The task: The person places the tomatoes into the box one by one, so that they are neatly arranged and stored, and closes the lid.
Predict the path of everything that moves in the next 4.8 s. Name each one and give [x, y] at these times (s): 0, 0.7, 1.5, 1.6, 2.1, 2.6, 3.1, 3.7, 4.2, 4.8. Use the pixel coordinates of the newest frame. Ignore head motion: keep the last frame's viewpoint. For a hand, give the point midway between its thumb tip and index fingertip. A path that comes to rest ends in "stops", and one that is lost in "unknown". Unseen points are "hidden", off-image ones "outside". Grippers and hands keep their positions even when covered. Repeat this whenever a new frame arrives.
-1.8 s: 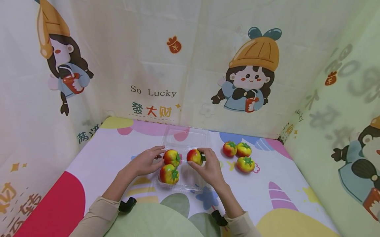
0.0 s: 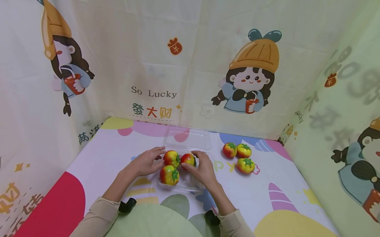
right hand: [186, 160] [186, 159] [186, 158] [186, 157] [187, 158] [192, 159] [201, 160] [211, 160] [220, 160] [230, 160]

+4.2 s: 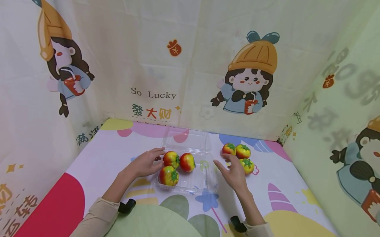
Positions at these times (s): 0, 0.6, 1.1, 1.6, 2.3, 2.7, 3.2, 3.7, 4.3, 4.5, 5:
red and yellow tomato: [246, 167] [246, 167] [246, 167] [246, 167] [245, 165] [246, 165] [247, 166] [245, 166] [238, 164] [235, 163] [228, 161]
right hand: [219, 161] [229, 160] [236, 160] [241, 161] [245, 164] [247, 165] [248, 167] [245, 166] [239, 163] [235, 163] [227, 160]

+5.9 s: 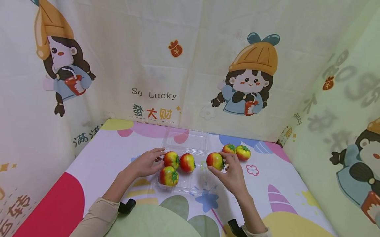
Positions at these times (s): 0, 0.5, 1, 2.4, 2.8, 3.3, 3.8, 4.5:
red and yellow tomato: [215, 161] [210, 163] [203, 166] [192, 173] [190, 176] [187, 178] stops
right hand: [214, 163] [208, 165] [201, 167] [189, 175] [188, 177] [185, 178] [187, 177] [195, 172]

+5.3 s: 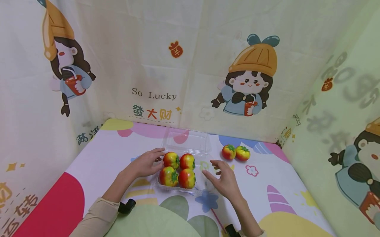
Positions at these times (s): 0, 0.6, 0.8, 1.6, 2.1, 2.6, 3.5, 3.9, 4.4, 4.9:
right hand: [207, 169] [213, 166] [216, 165] [222, 162] [224, 160] [226, 156] stops

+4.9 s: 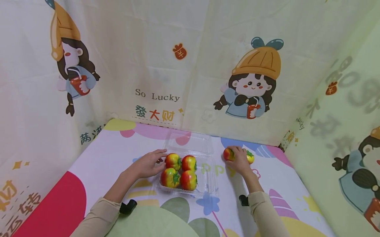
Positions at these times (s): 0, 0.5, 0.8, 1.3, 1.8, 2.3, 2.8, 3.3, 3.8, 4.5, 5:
red and yellow tomato: [230, 155] [230, 155] [230, 155] [230, 155] [228, 154] [225, 156] [223, 156] [220, 157] [215, 158] [210, 161] [207, 162]
right hand: [228, 156] [227, 156] [227, 156] [228, 156] [226, 156] [224, 157] [221, 159] [218, 159] [214, 159] [209, 162] [207, 163]

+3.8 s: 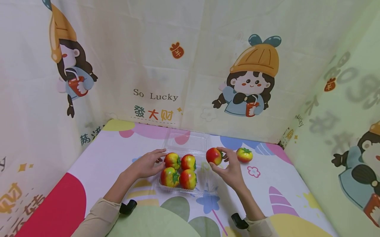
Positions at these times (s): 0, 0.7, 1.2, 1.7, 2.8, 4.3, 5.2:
red and yellow tomato: [214, 157] [209, 159] [207, 161] [204, 163] stops
right hand: [214, 158] [208, 160] [206, 162] [203, 163] [202, 164] [216, 161] [228, 158]

